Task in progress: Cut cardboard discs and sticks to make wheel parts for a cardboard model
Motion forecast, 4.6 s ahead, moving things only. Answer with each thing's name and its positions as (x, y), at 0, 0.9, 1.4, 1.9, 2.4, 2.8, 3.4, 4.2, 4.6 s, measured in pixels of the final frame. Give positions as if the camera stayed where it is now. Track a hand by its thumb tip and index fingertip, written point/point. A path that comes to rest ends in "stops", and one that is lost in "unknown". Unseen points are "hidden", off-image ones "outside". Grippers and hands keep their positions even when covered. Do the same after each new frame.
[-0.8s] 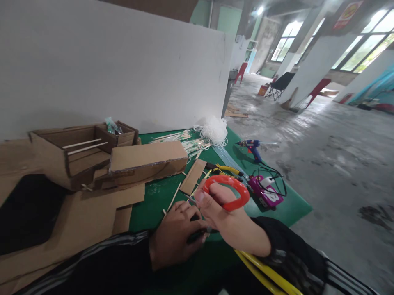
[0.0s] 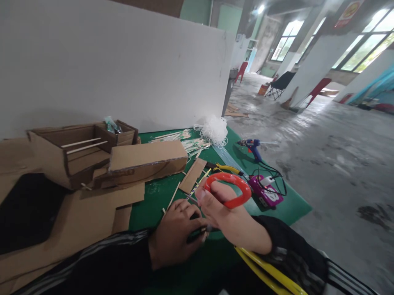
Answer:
left hand: (206, 236)/(210, 228) (205, 235)/(212, 227) (204, 234)/(210, 225) (207, 236)/(208, 226) (205, 231)/(206, 225) (201, 229)/(208, 225) stops

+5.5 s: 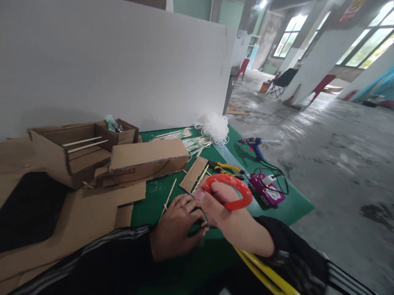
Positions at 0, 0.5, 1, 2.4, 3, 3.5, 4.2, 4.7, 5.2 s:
large scissors with red and yellow handles: (232, 206) (229, 205) hidden (225, 205) (226, 205) (227, 206) (227, 202) (230, 199) (229, 197)
left hand: (203, 230)/(203, 225) (203, 229)/(202, 225) (203, 228)/(202, 224) (201, 228)/(207, 218) (201, 227)/(206, 216) (200, 227)/(206, 214) (200, 226)/(203, 219) stops

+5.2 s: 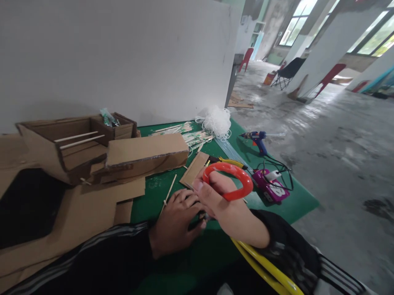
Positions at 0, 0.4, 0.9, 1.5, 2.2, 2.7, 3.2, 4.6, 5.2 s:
large scissors with red and yellow handles: (231, 196) (232, 200) (263, 219) (302, 202) (260, 211) (239, 215) (234, 210) (231, 206) (233, 207)
left hand: (202, 223)/(205, 217) (201, 222)/(205, 217) (199, 217)/(203, 216) (204, 231)/(205, 223) (204, 225)/(205, 217) (204, 224)/(207, 214) (203, 225)/(206, 210) (200, 224)/(204, 212) (200, 222)/(204, 208)
right hand: (192, 180)/(204, 195) (191, 183)/(204, 201) (211, 195)/(219, 214) (257, 165)/(265, 191) unknown

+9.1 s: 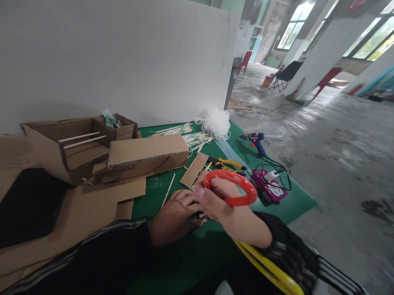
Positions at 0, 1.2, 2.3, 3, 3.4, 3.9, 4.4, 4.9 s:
right hand: (192, 187)/(205, 203) (189, 187)/(200, 201) (191, 186)/(200, 201) (192, 184)/(200, 199) stops

